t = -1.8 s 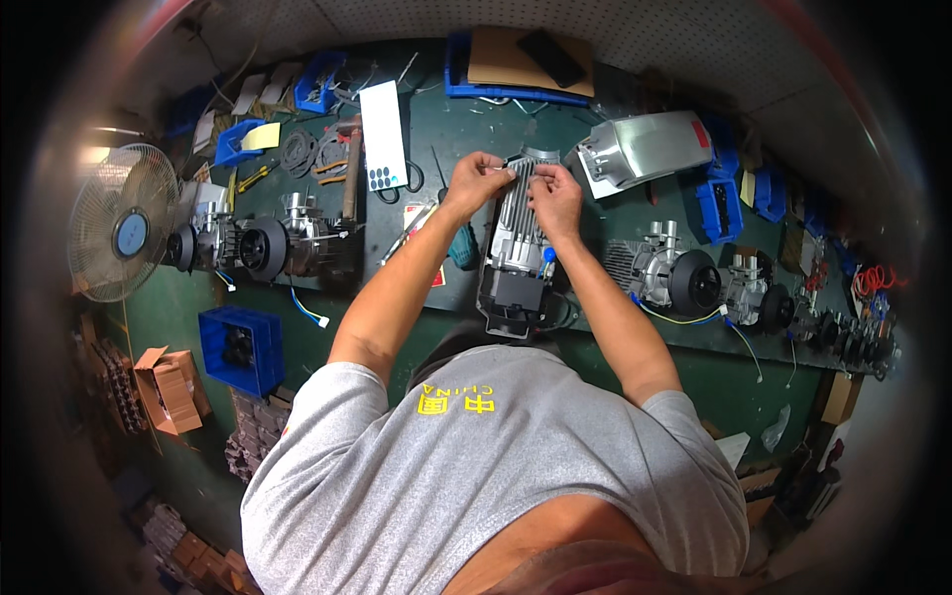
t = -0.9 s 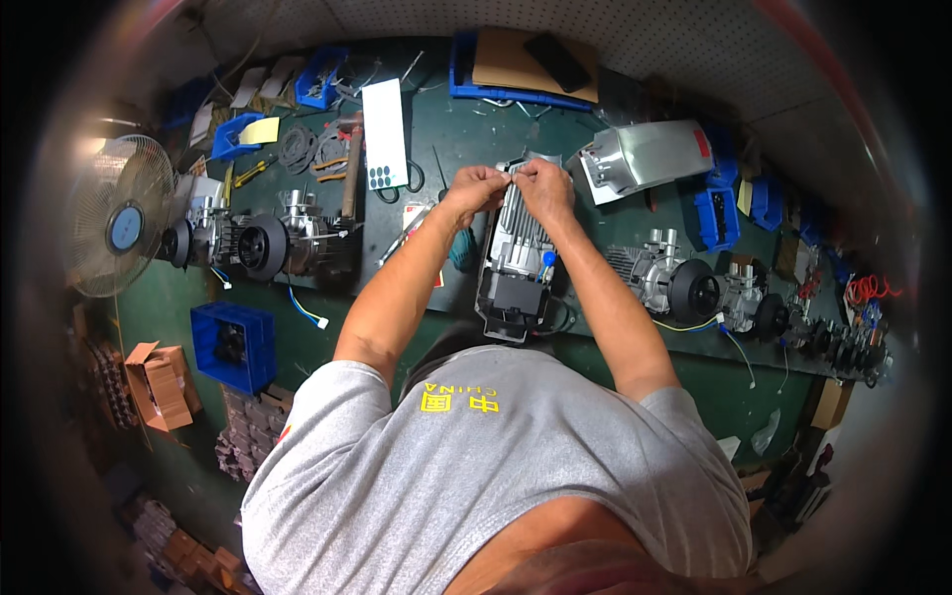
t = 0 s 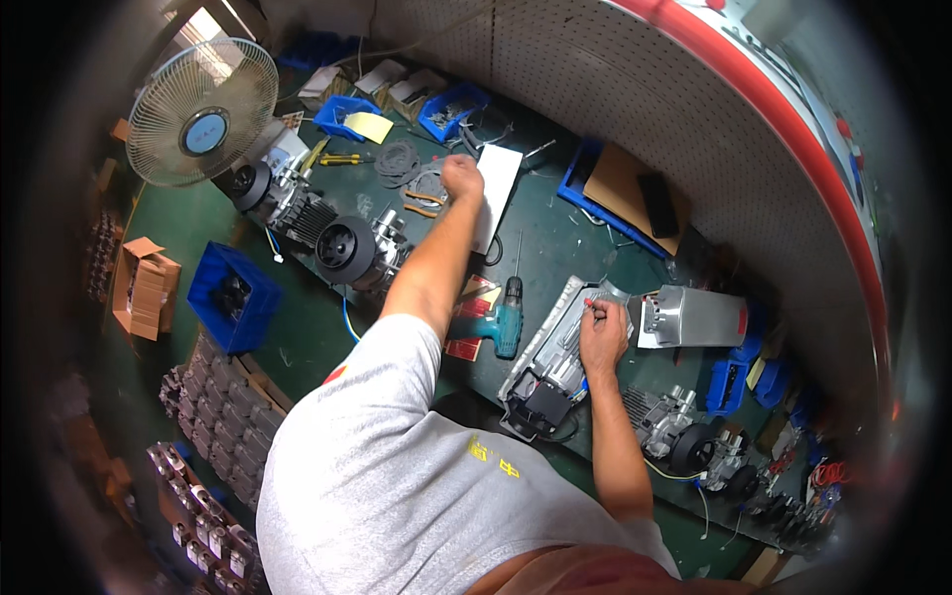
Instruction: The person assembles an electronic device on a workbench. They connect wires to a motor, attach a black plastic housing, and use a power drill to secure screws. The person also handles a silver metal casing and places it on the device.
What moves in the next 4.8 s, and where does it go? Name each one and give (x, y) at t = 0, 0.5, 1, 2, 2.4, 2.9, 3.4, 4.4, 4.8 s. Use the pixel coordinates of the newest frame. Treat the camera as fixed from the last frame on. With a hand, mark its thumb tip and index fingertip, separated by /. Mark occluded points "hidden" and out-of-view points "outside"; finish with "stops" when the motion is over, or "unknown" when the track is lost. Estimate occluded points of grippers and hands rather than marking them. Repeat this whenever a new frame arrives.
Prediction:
small red rubber pad: hidden hidden hidden hidden (601, 335) (604, 371) (604, 379) (625, 329) (622, 332)
left hand: (468, 155)/(463, 158) (447, 158)/(447, 159) (449, 158)/(447, 156) (566, 228)/(565, 225) (598, 327)/(605, 323) (601, 376)/(608, 367) (597, 382)/(601, 375) (624, 329)/(622, 334) (609, 324)/(607, 324)
right hand: (591, 311)/(597, 306) (598, 325)/(605, 315) (594, 325)/(604, 314) (601, 316)/(607, 307) (612, 340)/(608, 333) (615, 375)/(613, 365) (606, 381)/(608, 376) (628, 329)/(632, 328) (627, 333)/(627, 334)

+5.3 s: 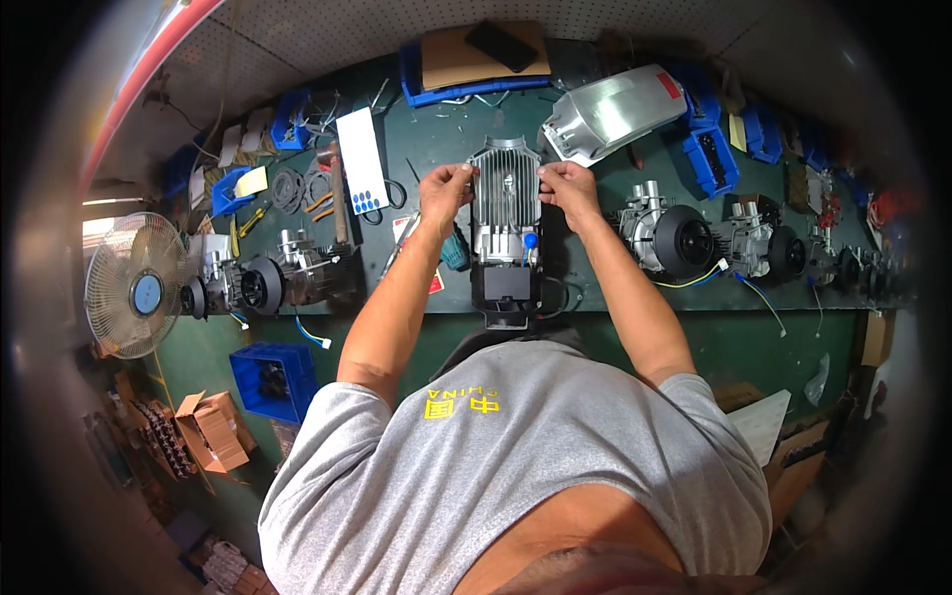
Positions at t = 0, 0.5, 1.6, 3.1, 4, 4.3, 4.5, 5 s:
silver metal casing cover with red label: (619, 110) (619, 110) (619, 110) (595, 81) (483, 214) (480, 222) (485, 224) (488, 229)
left hand: (467, 167)/(469, 173) (475, 167)/(474, 175) (452, 156)/(456, 155) (544, 122)/(537, 130) (482, 317)/(484, 323) (483, 321)/(486, 326) (487, 322)/(488, 327) (503, 323)/(492, 325)
right hand: (540, 169)/(542, 173) (539, 169)/(543, 174) (545, 176)/(553, 169) (690, 58)/(679, 62) (476, 112)/(483, 116) (476, 116)/(485, 106) (479, 115)/(489, 103) (481, 130)/(486, 117)

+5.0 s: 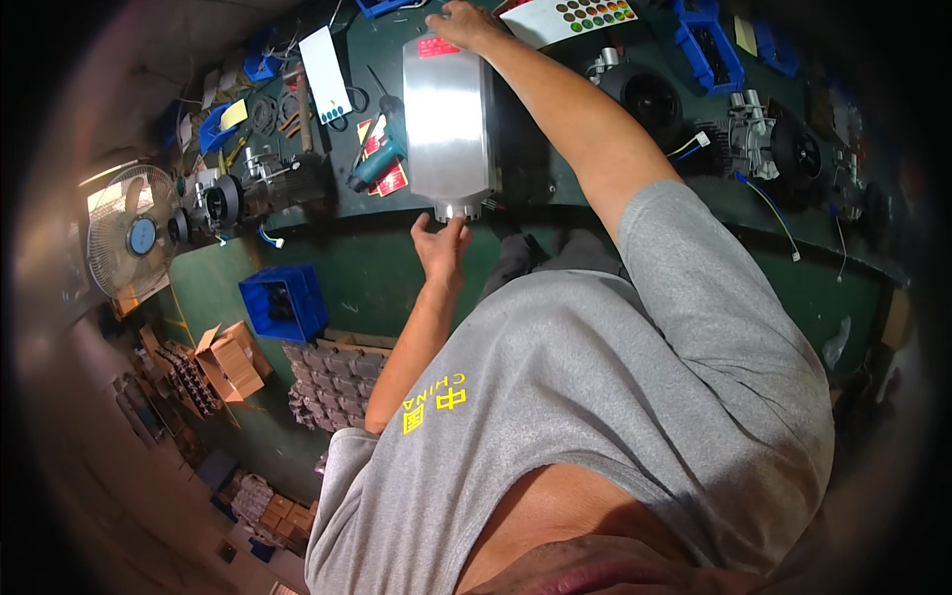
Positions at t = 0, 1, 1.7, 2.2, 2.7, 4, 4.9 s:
left hand: (461, 215)/(452, 218) (473, 209)/(459, 212) (482, 208)/(442, 204) (469, 236)/(427, 229) (467, 305)/(446, 301) (460, 350)/(455, 348) (471, 357)/(466, 356)
right hand: (427, 26)/(436, 14) (497, 196)/(497, 195) (547, 163)/(546, 159) (565, 187)/(563, 180) (582, 196)/(579, 188) (489, 220)/(487, 213) unknown

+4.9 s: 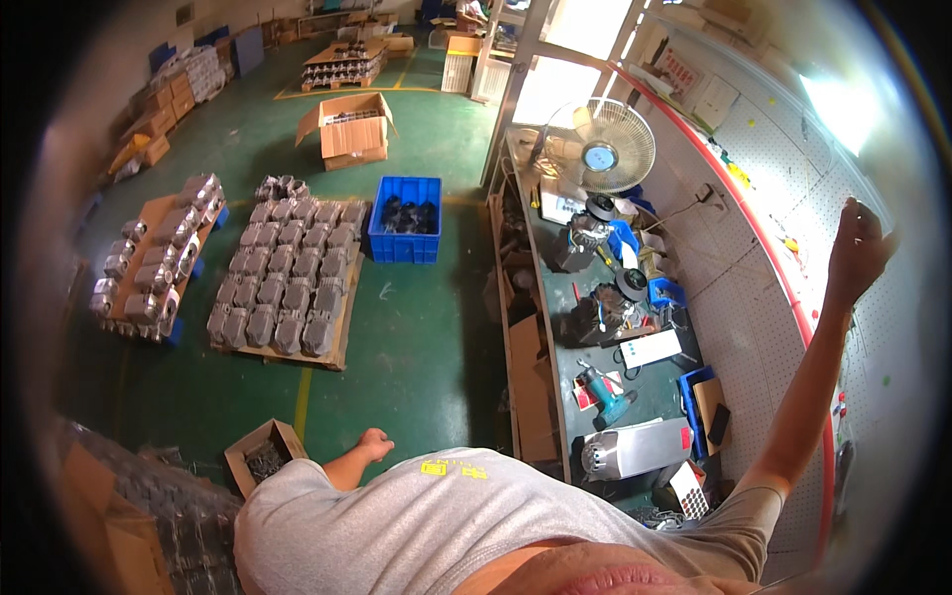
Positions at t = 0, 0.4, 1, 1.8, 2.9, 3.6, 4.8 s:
right hand: (849, 199)/(883, 202) (847, 182)/(874, 186) (820, 188)/(866, 190) (810, 192)/(857, 189) (793, 192)/(840, 182) (784, 202)/(829, 184) (773, 205)/(777, 190)

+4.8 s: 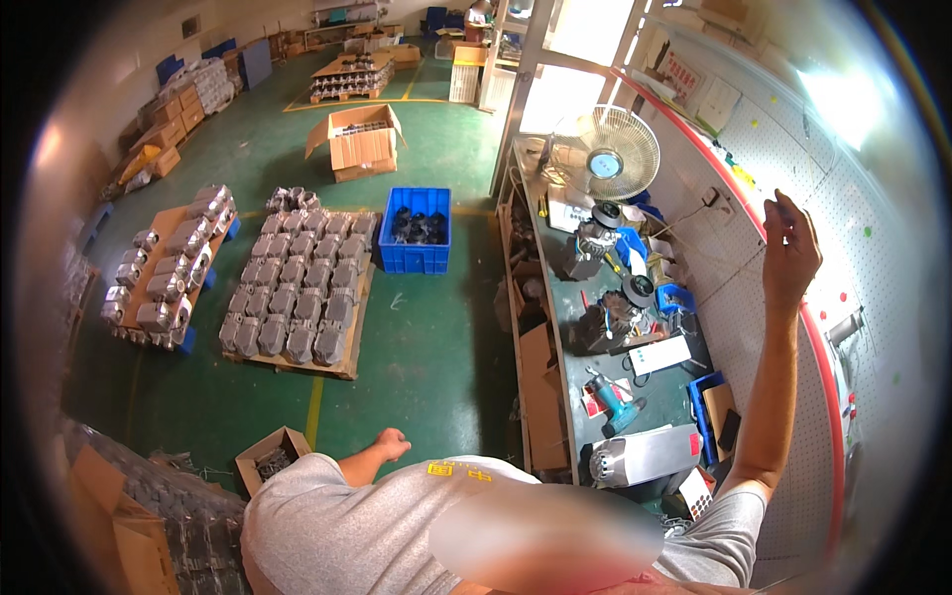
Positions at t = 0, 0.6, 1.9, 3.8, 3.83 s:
right hand: (774, 206)/(776, 191) (738, 152)/(742, 133) (679, 84)/(682, 70) (506, 422)/(504, 415) (506, 422)/(504, 416)

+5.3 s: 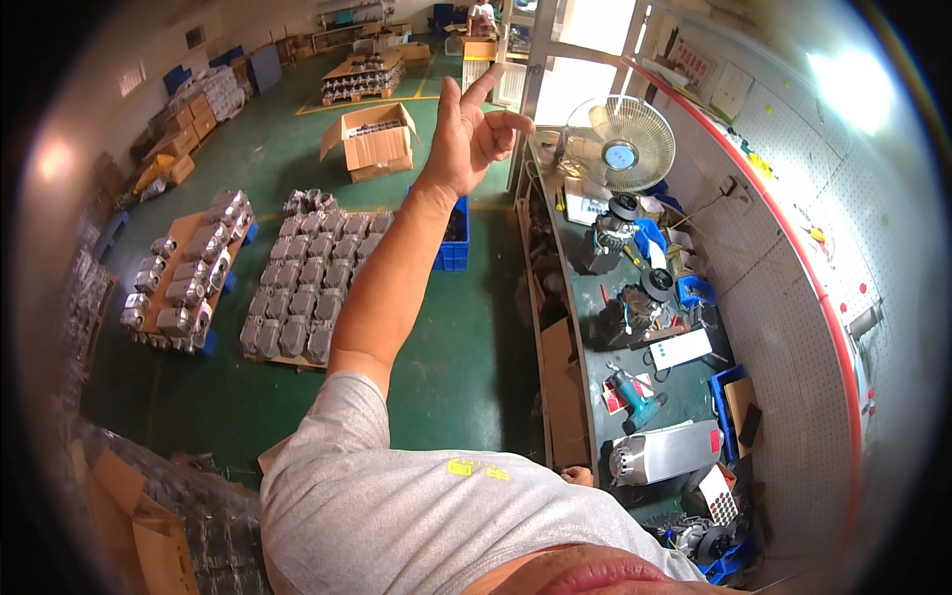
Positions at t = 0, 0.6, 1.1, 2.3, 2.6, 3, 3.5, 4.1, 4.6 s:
left hand: (443, 79)/(506, 73) (417, 63)/(507, 54) (483, 326)/(486, 293) (395, 15)/(523, 18) (458, 209)/(522, 247) (451, 330)/(487, 367) outside (488, 126)/(565, 183) (477, 429)/(459, 451)
right hand: (562, 476)/(564, 474) (567, 477)/(568, 475) (563, 479)/(564, 476) (565, 481)/(565, 480) (560, 480)/(560, 480) (556, 499)/(558, 498) (564, 514)/(565, 511) (560, 513)/(558, 518) (554, 532)/(554, 531)

